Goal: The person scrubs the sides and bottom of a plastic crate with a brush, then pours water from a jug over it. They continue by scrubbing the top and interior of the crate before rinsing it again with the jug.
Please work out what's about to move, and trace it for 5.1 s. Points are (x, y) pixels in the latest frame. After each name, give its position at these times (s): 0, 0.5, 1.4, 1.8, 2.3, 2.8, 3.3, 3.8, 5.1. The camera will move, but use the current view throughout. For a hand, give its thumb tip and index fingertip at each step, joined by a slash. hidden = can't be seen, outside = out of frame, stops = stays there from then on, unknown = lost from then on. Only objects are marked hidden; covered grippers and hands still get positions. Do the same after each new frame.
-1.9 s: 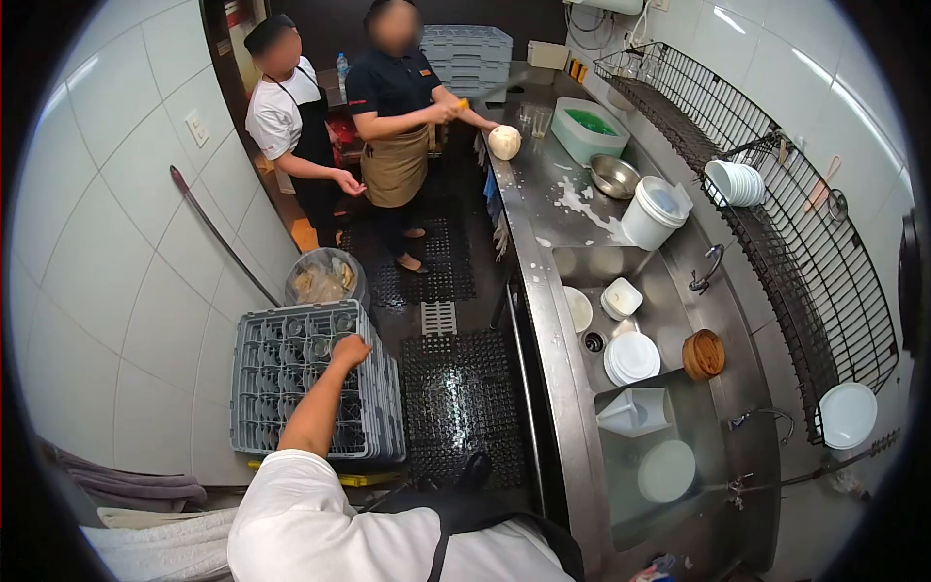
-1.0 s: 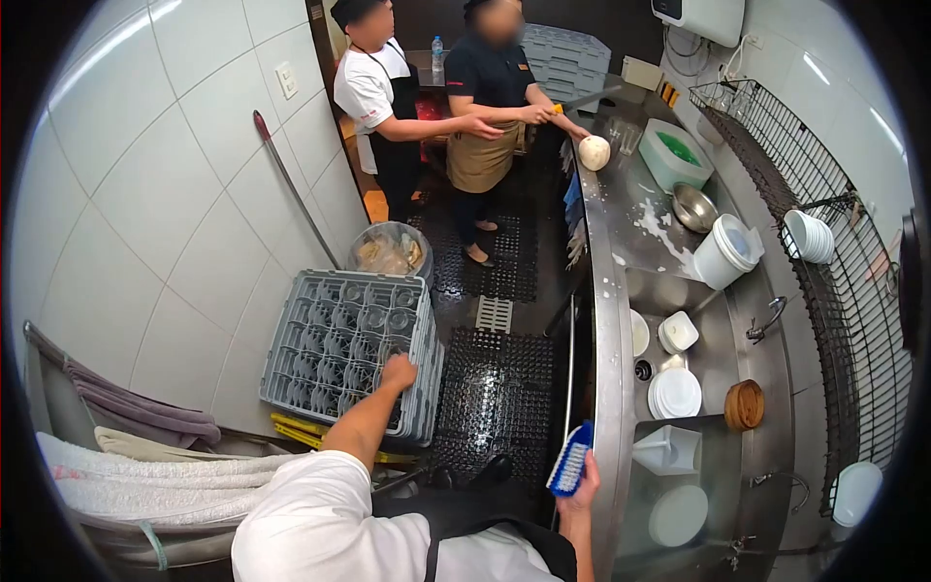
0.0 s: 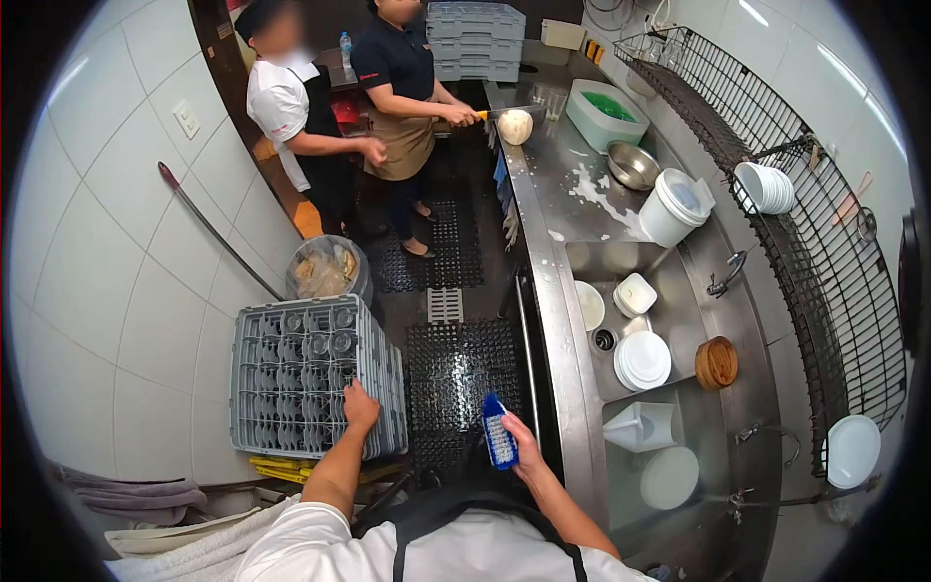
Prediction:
blue and white scrub brush: (498, 432) (482, 435) (466, 396) (451, 388) (445, 398) (427, 407) (410, 413) (397, 369) (392, 333)
left hand: (372, 400)/(354, 382) (367, 397)/(357, 388) (368, 386)/(358, 380) (367, 385)/(358, 380) (367, 385)/(357, 380) (368, 377)/(349, 355) (368, 351)/(357, 330) (347, 365)/(331, 346) (347, 376)/(334, 350)
right hand: (504, 417)/(492, 410) (491, 423)/(479, 415) (474, 376)/(463, 384) (461, 372)/(446, 381) (460, 383)/(442, 387) (434, 395)/(428, 390) (407, 406)/(417, 404) (397, 361)/(403, 364) (390, 328)/(395, 325)

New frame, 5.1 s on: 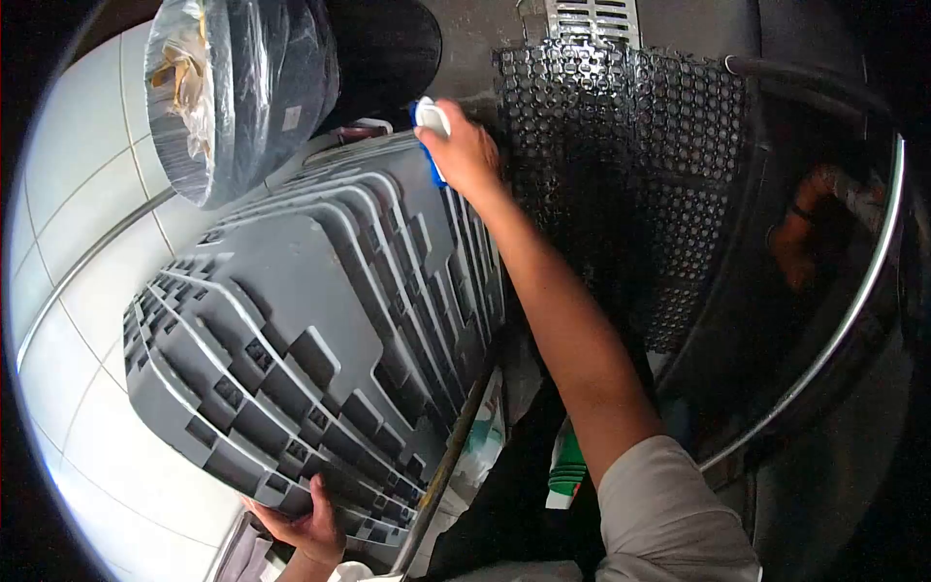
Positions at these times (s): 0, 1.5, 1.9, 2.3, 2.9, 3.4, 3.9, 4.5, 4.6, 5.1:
blue and white scrub brush: (432, 138) (465, 199) (470, 196) (456, 131) (450, 143) (464, 111) (468, 232) (458, 209) (450, 171) (480, 258)
right hand: (420, 130)/(443, 103) (460, 200)/(476, 170) (465, 195)/(479, 165) (446, 128)/(472, 119) (440, 145)/(467, 130) (453, 103)/(478, 107) (461, 227)/(478, 206) (450, 205)/(466, 178) (443, 168)/(461, 159) (475, 250)/(487, 237)

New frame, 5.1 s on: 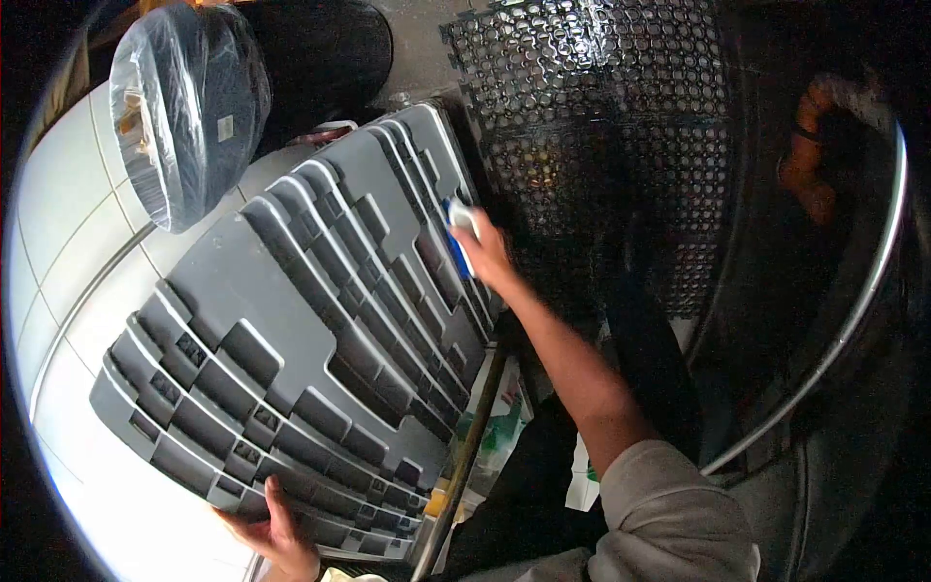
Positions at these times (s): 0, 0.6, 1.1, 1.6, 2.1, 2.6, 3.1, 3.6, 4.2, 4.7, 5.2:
blue and white scrub brush: (460, 237) (425, 115) (455, 203) (486, 298) (482, 306) (457, 254) (495, 340) (495, 323) (519, 372) (493, 325) (496, 334)
left hand: (260, 485)/(213, 474) (256, 493)/(207, 480) (260, 484)/(215, 471) (255, 484)/(217, 461) (250, 486)/(212, 455) (259, 487)/(219, 458) (239, 478)/(218, 448) (246, 484)/(225, 450) (240, 479)/(222, 451) (242, 489)/(223, 456) (244, 489)/(221, 457)
right hand: (451, 229)/(465, 214) (415, 112)/(441, 105) (451, 207)/(469, 185) (481, 296)/(494, 280) (474, 306)/(484, 285) (451, 256)/(466, 232) (493, 337)/(502, 319) (488, 326)/(498, 299) (517, 370)/(520, 353) (488, 324)/(496, 301) (492, 330)/(499, 308)

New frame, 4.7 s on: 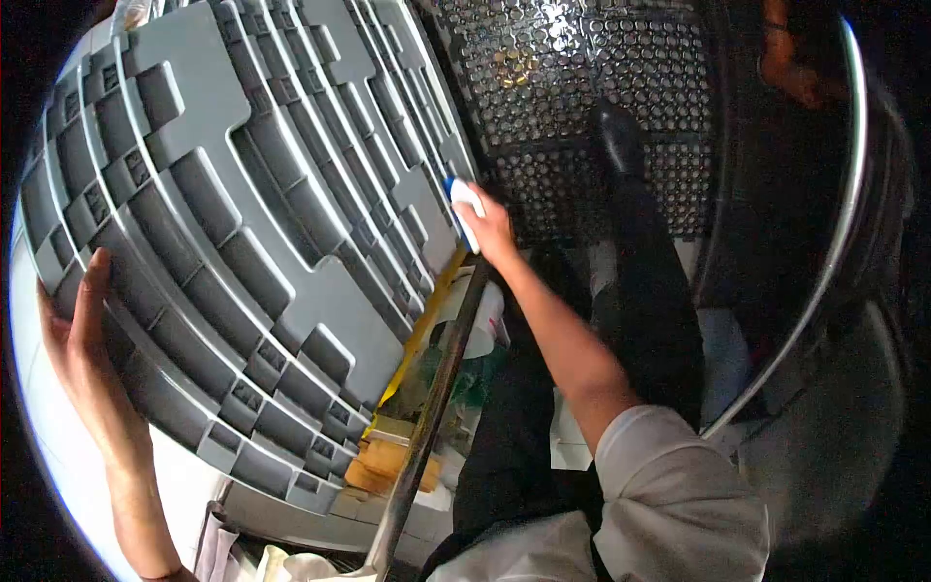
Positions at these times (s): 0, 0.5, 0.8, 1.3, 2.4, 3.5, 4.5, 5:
blue and white scrub brush: (464, 211) (469, 226) (419, 88) (459, 223) (468, 202) hidden (195, 498) (229, 552)
left hand: (80, 284)/(85, 252) (82, 288)/(84, 258) (83, 281)/(78, 252) (87, 288)/(59, 273) (109, 285)/(62, 263) unknown
right hand: (457, 204)/(467, 186) (463, 217)/(472, 198) (409, 80)/(431, 63) (453, 215)/(464, 198) (467, 186)/(473, 184) unknown

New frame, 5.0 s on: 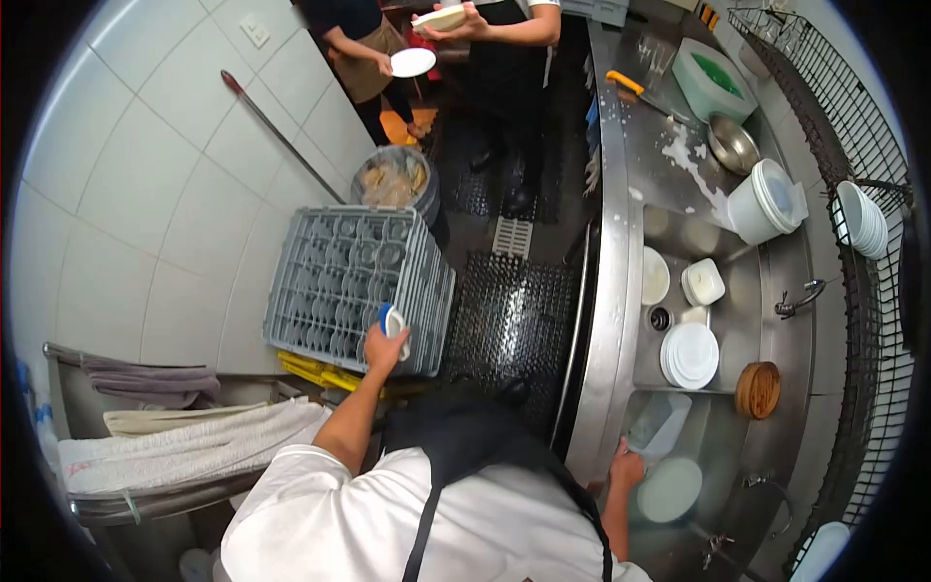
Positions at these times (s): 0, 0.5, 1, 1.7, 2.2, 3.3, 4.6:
blue and white scrub brush: (394, 329) (434, 362) (434, 375) (442, 352) (423, 301) (454, 287) (437, 260)
translucent cut plastic jug: (658, 426) (637, 466) (635, 470) (486, 408) (459, 362) (484, 387) (489, 306)
left hand: (406, 334)/(385, 327) (437, 377)/(424, 360) (441, 388)/(424, 370) (441, 361)/(436, 343) (431, 316)/(426, 302) (445, 296)/(449, 280) (437, 274)/(428, 256)
right hand: (625, 443)/(626, 461) (612, 484)/(615, 496) (635, 498)/(628, 504) (513, 443)/(512, 454) (481, 392)/(482, 392) (485, 405)/(490, 411) (471, 331)/(482, 334)

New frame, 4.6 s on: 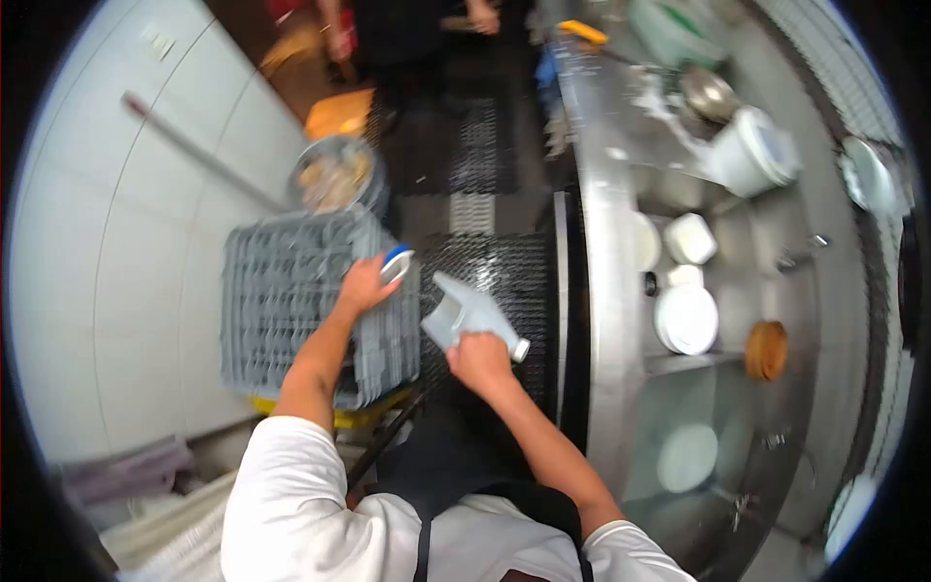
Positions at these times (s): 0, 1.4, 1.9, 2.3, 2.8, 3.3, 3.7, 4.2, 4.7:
blue and white scrub brush: (394, 265) (395, 158) (406, 166) (378, 159) (369, 135) (331, 158) (283, 220) (348, 195) (383, 304)
translucent cut plastic jug: (470, 317) hidden hidden hidden hidden hidden hidden hidden (602, 308)
gray plastic crate with compartments: (298, 308) (298, 308) (298, 308) (298, 308) (298, 308) (298, 308) (300, 311) (305, 283) (318, 318)
left hand: (398, 282)/(383, 262) (388, 171)/(374, 159) (284, 294)/(271, 305) (298, 214)/(283, 222) (300, 219)/(282, 223) (258, 316)/(245, 331) (287, 393)/(295, 406) (232, 353)/(234, 366) (233, 319)/(229, 320)
right hand: (452, 350)/(466, 349) (395, 160)/(398, 164) (399, 161)/(404, 167) (366, 160)/(380, 156) (363, 141)/(377, 132) (319, 152)/(323, 165) (270, 218)/(287, 222) (334, 184)/(343, 192) (374, 292)/(379, 302)

